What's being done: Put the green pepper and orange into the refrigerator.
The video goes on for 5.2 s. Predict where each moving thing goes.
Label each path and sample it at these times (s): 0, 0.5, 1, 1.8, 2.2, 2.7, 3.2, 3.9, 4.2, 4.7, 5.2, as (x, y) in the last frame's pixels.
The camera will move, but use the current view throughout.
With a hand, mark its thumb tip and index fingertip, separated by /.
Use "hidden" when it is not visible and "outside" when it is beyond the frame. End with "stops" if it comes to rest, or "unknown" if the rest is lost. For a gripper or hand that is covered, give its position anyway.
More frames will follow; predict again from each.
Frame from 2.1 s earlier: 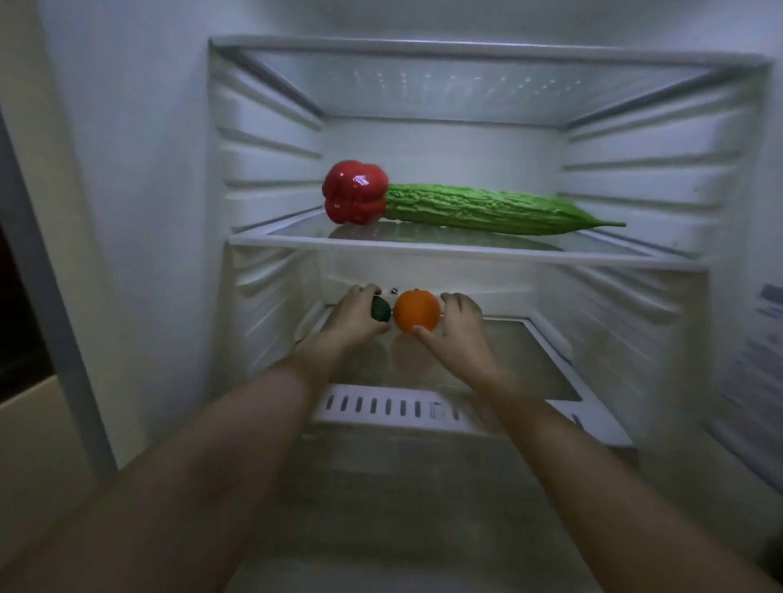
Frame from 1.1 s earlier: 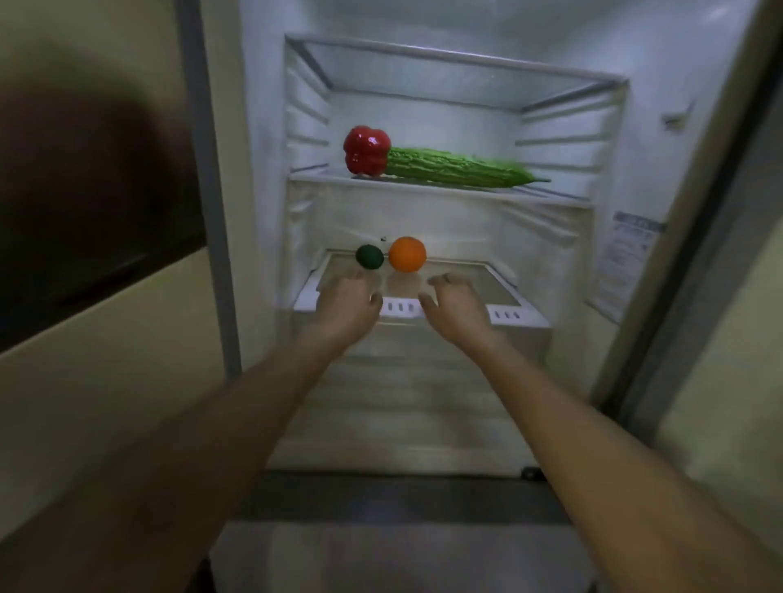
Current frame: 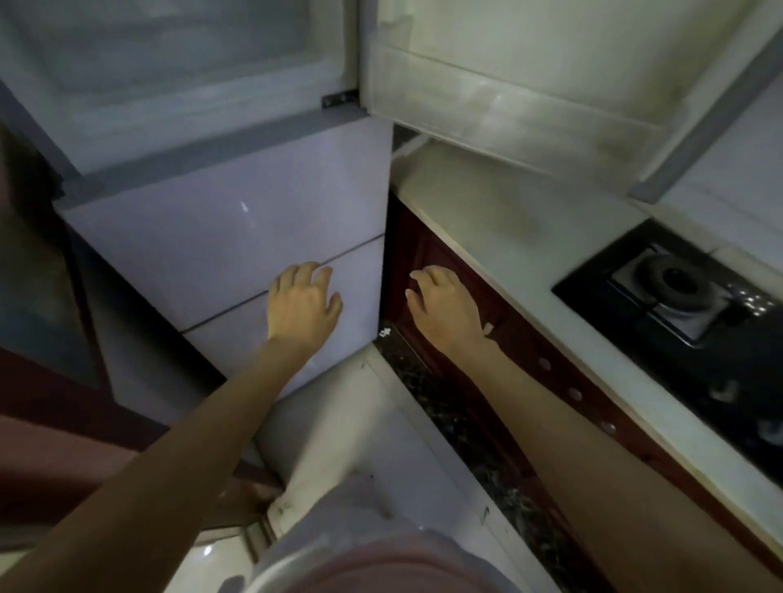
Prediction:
left hand: (332, 298)/(321, 279) (599, 458)/(595, 426) outside outside outside outside outside outside outside outside outside
right hand: (414, 295)/(421, 281) (715, 529)/(724, 509) outside unknown

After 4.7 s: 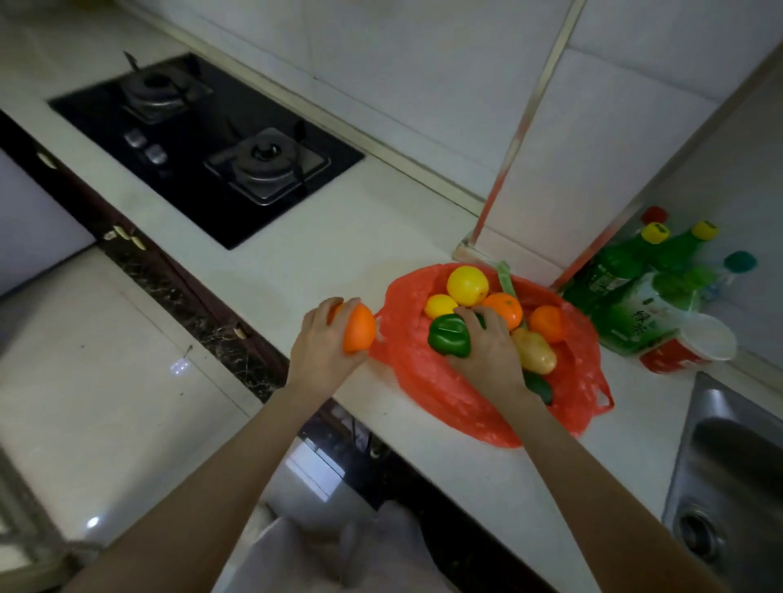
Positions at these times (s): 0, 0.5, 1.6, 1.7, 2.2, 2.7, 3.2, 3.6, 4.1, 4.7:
orange: (354, 328) outside outside outside outside outside outside outside outside outside
green bell pepper: (453, 335) (136, 281) outside outside outside outside outside outside outside outside
left hand: (363, 351)/(356, 300) (29, 329)/outside outside outside outside outside outside outside outside outside
right hand: (447, 359)/(459, 313) (133, 307)/(127, 246) outside outside outside outside outside outside outside outside

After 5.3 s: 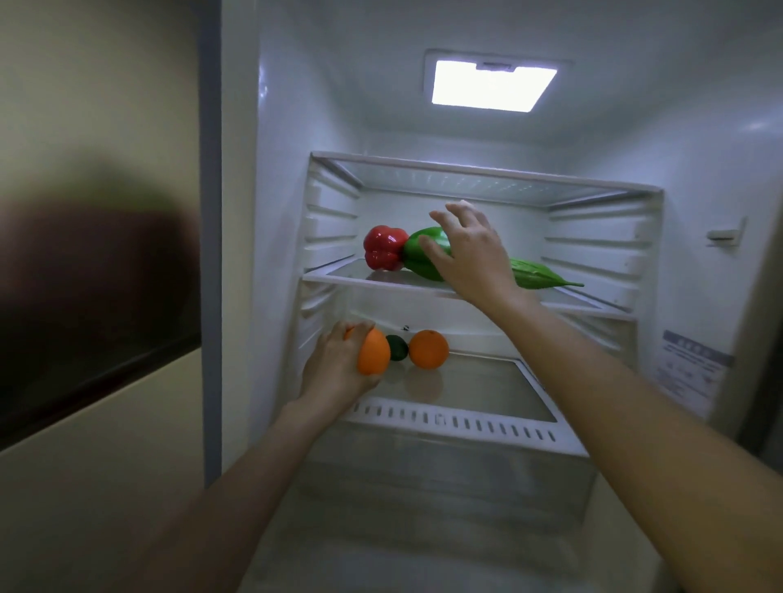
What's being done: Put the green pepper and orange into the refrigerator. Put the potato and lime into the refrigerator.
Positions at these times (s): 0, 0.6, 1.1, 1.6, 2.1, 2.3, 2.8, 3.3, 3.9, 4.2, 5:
orange: (368, 351) (382, 350) (387, 348) (388, 362) (388, 362) (388, 362) hidden hidden hidden hidden hidden
left hand: (382, 371)/(369, 320) (401, 367)/(391, 337) (405, 363)/(392, 321) (389, 375)/(381, 349) (333, 555)/(327, 526) outside outside unknown
right hand: (421, 237)/(432, 209) (447, 376)/(450, 351) (462, 381)/(466, 365) (453, 399)/(456, 394) (423, 552)/(428, 529) outside unknown

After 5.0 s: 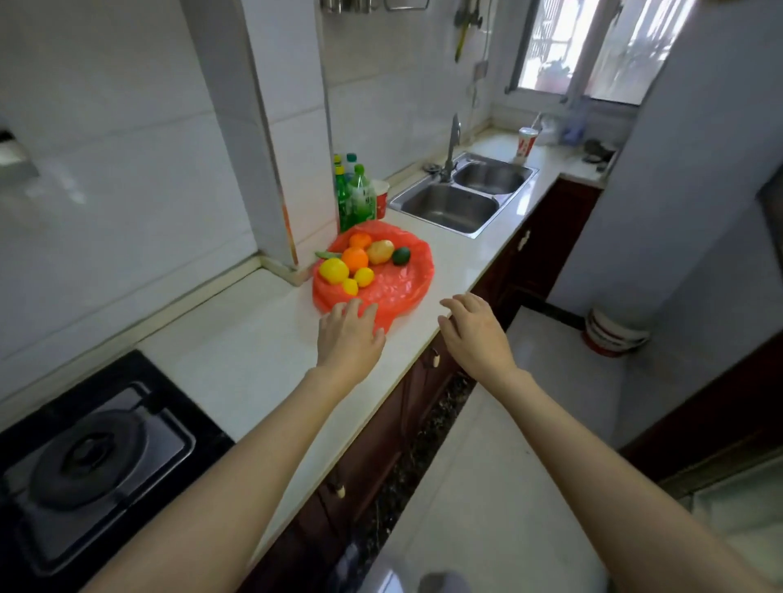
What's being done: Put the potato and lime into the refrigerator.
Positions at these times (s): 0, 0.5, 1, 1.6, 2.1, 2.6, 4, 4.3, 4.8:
potato: (380, 251) (380, 251) (380, 251) (380, 251) (380, 251) (382, 251) (489, 586) outside hidden
dark green lime: (401, 256) (401, 256) (401, 256) (401, 256) (403, 254) (425, 235) (447, 492) outside hidden
left hand: (380, 325)/(371, 301) (424, 281)/(414, 266) (410, 262)/(397, 252) (389, 278)/(374, 269) (396, 265)/(378, 257) (394, 251)/(379, 234) (499, 545)/(480, 586) outside unknown
right hand: (443, 316)/(445, 302) (467, 271)/(464, 263) (437, 250)/(434, 246) (406, 253)/(401, 249) (404, 257)/(397, 251) (427, 241)/(419, 228) (461, 492)/(434, 506) outside unknown

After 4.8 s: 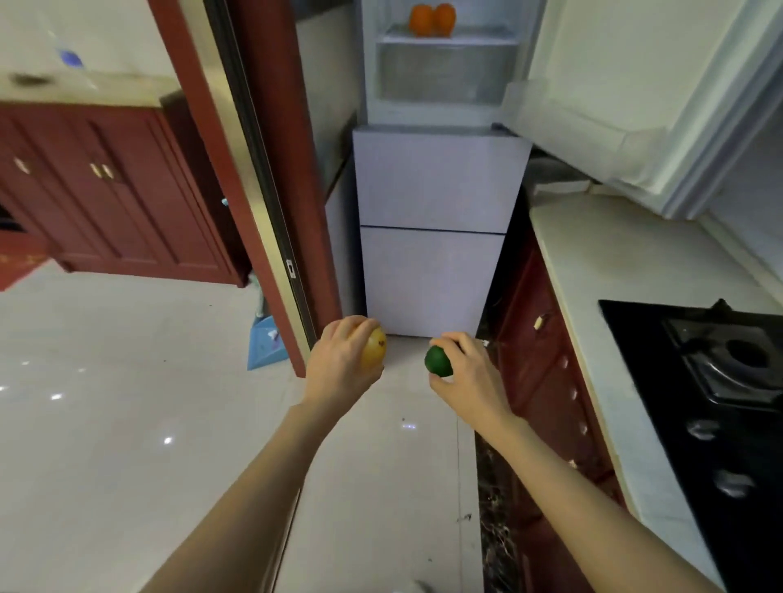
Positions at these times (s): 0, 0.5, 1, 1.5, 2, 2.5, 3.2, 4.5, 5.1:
potato: (369, 346) (383, 202) (398, 84) (430, 19) (428, 14) (429, 11) outside outside outside
dark green lime: (439, 361) (439, 213) (448, 91) (459, 18) (465, 17) (463, 20) (469, 28) stops
left hand: (380, 364)/(377, 324) (388, 214)/(385, 181) (402, 94)/(399, 61) (437, 29)/outside (433, 22)/outside (434, 19)/outside (435, 4)/outside outside outside
right hand: (433, 377)/(434, 345) (433, 223)/(436, 199) (441, 98)/(445, 76) (455, 28)/(458, 9) (461, 20)/(464, 5) (459, 21)/(462, 9) (456, 6)/(459, 6) outside outside

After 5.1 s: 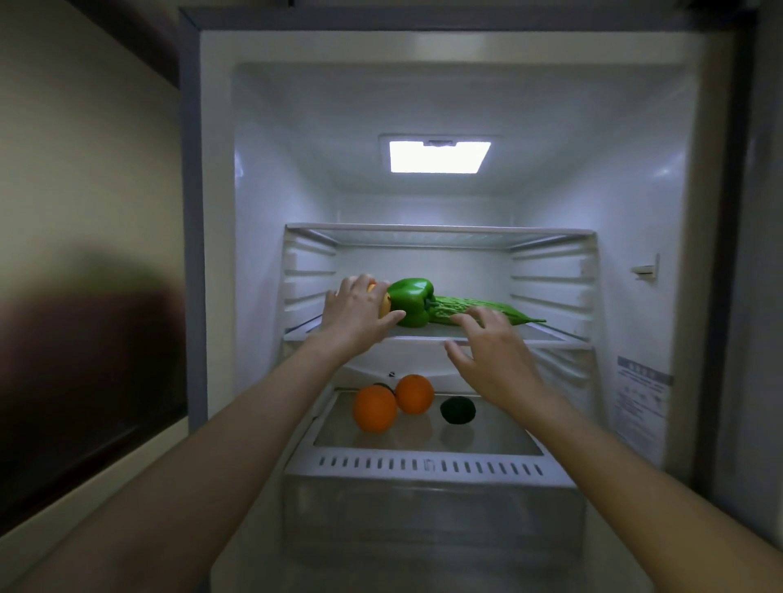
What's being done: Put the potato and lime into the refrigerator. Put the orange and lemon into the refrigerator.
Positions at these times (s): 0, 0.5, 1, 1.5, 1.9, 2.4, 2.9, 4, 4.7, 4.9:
potato: (374, 301) (363, 316) (363, 316) hidden hidden hidden hidden hidden hidden hidden
left hand: (402, 309)/(386, 284) (390, 359)/(374, 329) outside outside outside unknown
right hand: (447, 338)/(454, 309) (447, 396)/(453, 363) outside/(405, 578) outside unknown

